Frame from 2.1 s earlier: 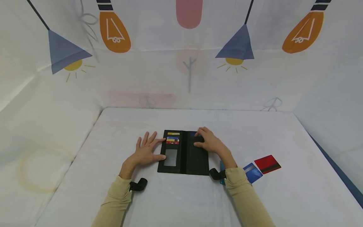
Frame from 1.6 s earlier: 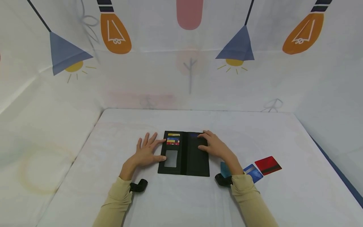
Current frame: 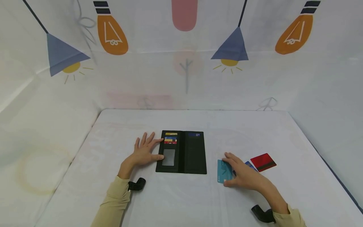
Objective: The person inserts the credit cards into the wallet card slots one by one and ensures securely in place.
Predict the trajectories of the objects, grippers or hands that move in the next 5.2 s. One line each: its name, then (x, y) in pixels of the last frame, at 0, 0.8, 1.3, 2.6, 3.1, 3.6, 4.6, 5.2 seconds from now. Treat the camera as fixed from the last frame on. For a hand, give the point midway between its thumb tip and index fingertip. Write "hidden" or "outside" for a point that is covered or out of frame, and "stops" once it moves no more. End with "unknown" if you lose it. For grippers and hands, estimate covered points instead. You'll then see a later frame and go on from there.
teal credit card: (225, 172) (225, 169) (226, 166) (215, 145) (208, 137) (200, 131) (195, 131) (194, 131)
right hand: (224, 173) (224, 170) (227, 162) (218, 139) (212, 131) (203, 127) (197, 128) (196, 126)

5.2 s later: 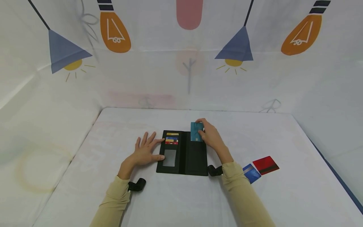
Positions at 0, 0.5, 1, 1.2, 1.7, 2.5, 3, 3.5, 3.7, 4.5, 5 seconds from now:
teal credit card: (197, 132) (197, 131) (197, 132) (197, 132) (196, 132) (196, 134) (196, 136) (196, 137) (196, 138) stops
right hand: (198, 126) (199, 126) (199, 127) (199, 127) (197, 129) (196, 135) (196, 137) (196, 139) (196, 140) (196, 143) (196, 143)

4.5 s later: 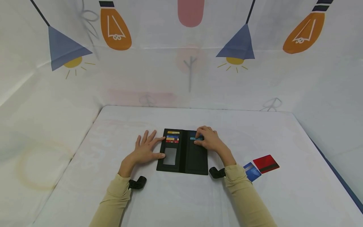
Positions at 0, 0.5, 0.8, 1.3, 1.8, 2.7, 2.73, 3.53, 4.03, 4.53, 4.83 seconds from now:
red card with black stripe: (266, 164) (266, 164) (266, 164) (266, 164) (266, 164) (266, 165) (266, 165) (273, 169) (274, 159) (268, 149) (261, 144)
right hand: (196, 142) (196, 141) (197, 142) (210, 143) (238, 149) (267, 166) (267, 166) (274, 168) (279, 154) (273, 145) (267, 141)

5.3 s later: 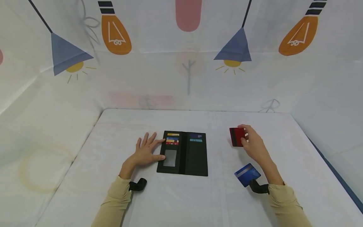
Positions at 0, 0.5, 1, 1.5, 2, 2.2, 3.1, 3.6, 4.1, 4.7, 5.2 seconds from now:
red card with black stripe: (238, 137) (220, 135) (209, 133) (201, 134) (199, 134) (198, 135) (197, 134) (197, 134) (197, 134) (197, 135) (196, 139)
right hand: (243, 133) (225, 131) (213, 129) (205, 130) (201, 131) (201, 131) (200, 131) (200, 133) (200, 134) (199, 135) (198, 139)

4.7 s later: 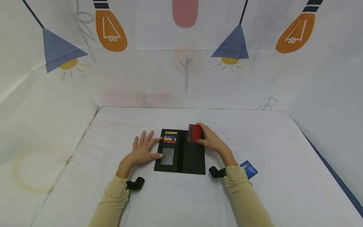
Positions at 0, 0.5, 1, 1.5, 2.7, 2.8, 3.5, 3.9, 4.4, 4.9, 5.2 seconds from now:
red card with black stripe: (195, 134) (194, 137) (193, 138) (193, 141) stops
blue card with silver stripe: (248, 170) (248, 170) (248, 170) (248, 170) (248, 170) (248, 170) (248, 170) (248, 170) (245, 177) (245, 169) (245, 166)
right hand: (197, 134) (196, 138) (195, 142) (195, 146) (207, 145) (212, 146) (233, 159) (242, 169) (245, 175) (245, 165) (245, 160)

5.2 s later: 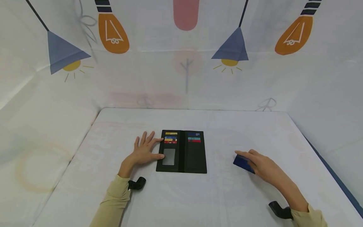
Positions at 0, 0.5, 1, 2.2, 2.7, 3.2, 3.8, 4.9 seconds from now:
blue card with silver stripe: (244, 163) (238, 150) (220, 137) (198, 135) (195, 135) stops
right hand: (245, 160) (241, 148) (225, 135) (203, 132) (200, 134) (199, 131) stops

